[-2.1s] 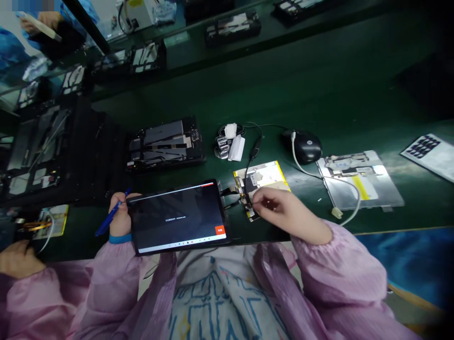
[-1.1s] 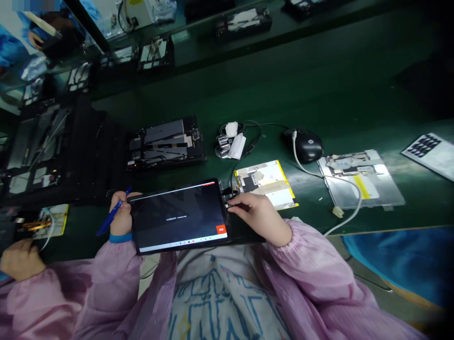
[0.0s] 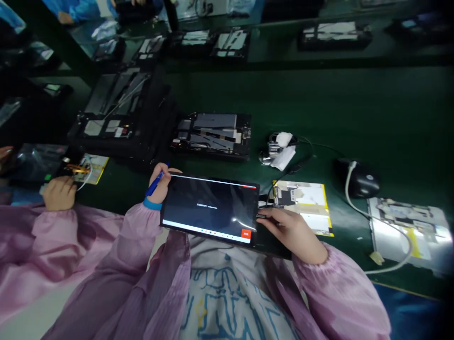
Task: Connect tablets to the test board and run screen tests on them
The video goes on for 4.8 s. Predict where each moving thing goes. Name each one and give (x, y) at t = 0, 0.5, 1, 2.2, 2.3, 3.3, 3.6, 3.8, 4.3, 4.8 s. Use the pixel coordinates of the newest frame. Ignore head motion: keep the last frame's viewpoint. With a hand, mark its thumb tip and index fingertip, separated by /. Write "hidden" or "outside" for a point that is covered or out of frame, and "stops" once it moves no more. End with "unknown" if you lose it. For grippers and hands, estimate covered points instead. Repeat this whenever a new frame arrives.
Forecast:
black USB adapter cable: (278, 178) (275, 181) (295, 184) (309, 188) stops
white charging cable: (379, 220) (379, 220) (379, 220) (342, 221) (342, 222) (341, 221) (341, 222) (340, 225) (335, 225) (340, 224)
right hand: (260, 218)/(257, 216) (259, 221)/(258, 217) (303, 214)/(305, 209) (268, 207)/(264, 213) (267, 208)/(264, 215) (266, 212)/(264, 223) (263, 212)/(269, 225) (261, 212)/(266, 225) (261, 227)/(260, 221) (259, 230)/(256, 223)

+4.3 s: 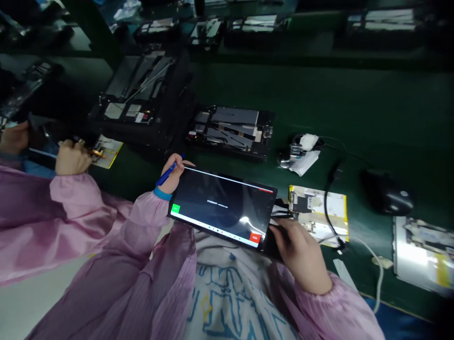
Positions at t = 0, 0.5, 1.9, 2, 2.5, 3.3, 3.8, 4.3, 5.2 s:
white charging cable: (353, 237) (356, 238) (362, 239) (366, 241) (364, 240) (352, 242) (350, 237) (356, 233) (367, 227)
left hand: (182, 164)/(179, 165) (183, 166)/(178, 167) (188, 160)/(182, 162) (188, 158)/(182, 160) (192, 155)/(183, 159) (184, 159)/(182, 165) stops
right hand: (273, 229)/(273, 223) (270, 232)/(268, 225) (277, 210)/(278, 228) (279, 210)/(278, 226) (275, 211)/(275, 227) (276, 227)/(284, 230) (271, 236)/(269, 228) unknown

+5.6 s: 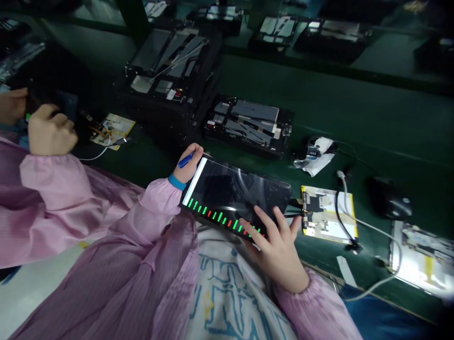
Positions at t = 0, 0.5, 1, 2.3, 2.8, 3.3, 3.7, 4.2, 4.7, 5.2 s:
black tablet screen assembly: (236, 199) (236, 201) (241, 203) (234, 200) (233, 198) (232, 197) (229, 193) (226, 192) stops
blue marker pen: (187, 160) (185, 159) (187, 155) (186, 156) (185, 156) (185, 155) (183, 152) stops
left hand: (202, 145)/(201, 156) (201, 144)/(199, 154) (201, 138)/(198, 154) (202, 142)/(200, 153) (202, 141)/(200, 153) (204, 140)/(199, 152) (204, 137)/(199, 149) (204, 135)/(199, 148) (201, 135)/(198, 147) (199, 136)/(197, 147)
right hand: (246, 235)/(240, 222) (252, 242)/(291, 224) (257, 238)/(290, 225) (259, 233)/(286, 219) (260, 233)/(279, 221) (263, 234)/(274, 232) (276, 243)/(283, 227) (317, 197)/(325, 186) (312, 209)/(302, 204) (314, 210)/(306, 203)

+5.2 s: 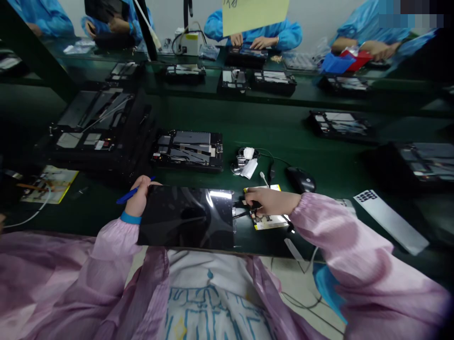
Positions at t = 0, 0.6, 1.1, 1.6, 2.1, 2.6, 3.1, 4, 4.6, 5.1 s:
black tablet screen assembly: (187, 217) (187, 218) (190, 220) (205, 237) (194, 218) (190, 213) (193, 214) (193, 214) (214, 144) (188, 110)
blue marker pen: (132, 194) (132, 194) (137, 197) (79, 279) (136, 255) (172, 241) (197, 231) (180, 232) (125, 193) (141, 190)
left hand: (146, 176)/(149, 184) (145, 176)/(148, 185) (157, 190)/(147, 190) (122, 253)/(134, 243) (153, 245)/(144, 252) (191, 232)/(192, 237) (219, 233)/(218, 235) (198, 231)/(191, 232) (130, 186)/(133, 192) (150, 181)/(151, 193)
right hand: (259, 212)/(251, 209) (257, 208)/(256, 211) (256, 215)/(255, 214) (258, 232)/(248, 223) (230, 218)/(228, 200) (210, 236)/(207, 237) (236, 170)/(235, 171) (210, 234)/(208, 230) (250, 140)/(255, 131) (208, 112)/(213, 113)

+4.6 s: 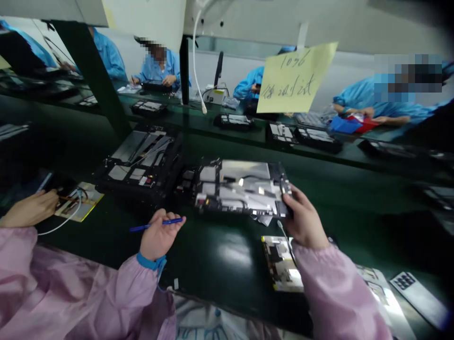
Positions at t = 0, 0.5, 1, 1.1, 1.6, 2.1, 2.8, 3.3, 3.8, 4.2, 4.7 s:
black tablet screen assembly: (243, 189) (217, 150) (207, 147) stops
black tablet screen assembly: (187, 179) (187, 179) (195, 187) (192, 190) (209, 270) (211, 262) (211, 265) (218, 247) (221, 281) (207, 256) (234, 272)
blue marker pen: (157, 225) (171, 222) (169, 229) (167, 231) (145, 255) (156, 249) (151, 248) (134, 268) (153, 251) (163, 242) (241, 257)
left hand: (164, 219)/(163, 223) (181, 216)/(178, 227) (182, 223)/(179, 231) (178, 223)/(180, 229) (163, 242)/(162, 243) (174, 241)/(166, 240) (176, 245)/(166, 241) (164, 239)/(148, 249) unknown
right hand: (279, 191)/(282, 182) (234, 153)/(237, 154) (226, 177)/(235, 173) (230, 173)/(240, 171) (248, 236)/(253, 229) (232, 259)/(232, 245) (236, 273)/(235, 273) (272, 290)/(249, 281) (279, 264)/(260, 251) (275, 261)/(268, 249) (276, 256)/(275, 251)

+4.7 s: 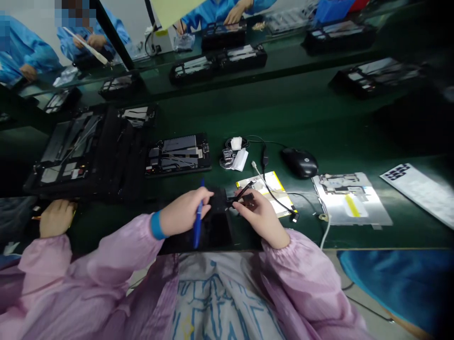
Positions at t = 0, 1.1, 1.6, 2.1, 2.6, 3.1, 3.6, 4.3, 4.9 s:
blue marker pen: (199, 215) (240, 199) (240, 200) (241, 202) (243, 201) (241, 200) (239, 192) (237, 214) (252, 213)
left hand: (206, 206)/(203, 207) (236, 199)/(241, 195) (235, 199)/(240, 195) (236, 200)/(241, 196) (240, 196)/(242, 194) (241, 198)/(242, 196) (246, 190)/(241, 188) (245, 204)/(241, 207) (247, 205)/(249, 204)
right hand: (234, 202)/(237, 198) (250, 215)/(251, 212) (245, 211)/(246, 192) (246, 209)/(248, 200) (246, 208)/(246, 199) (246, 209)/(245, 198) (248, 206)/(244, 198) (262, 207)/(257, 204) (258, 211)/(253, 202)

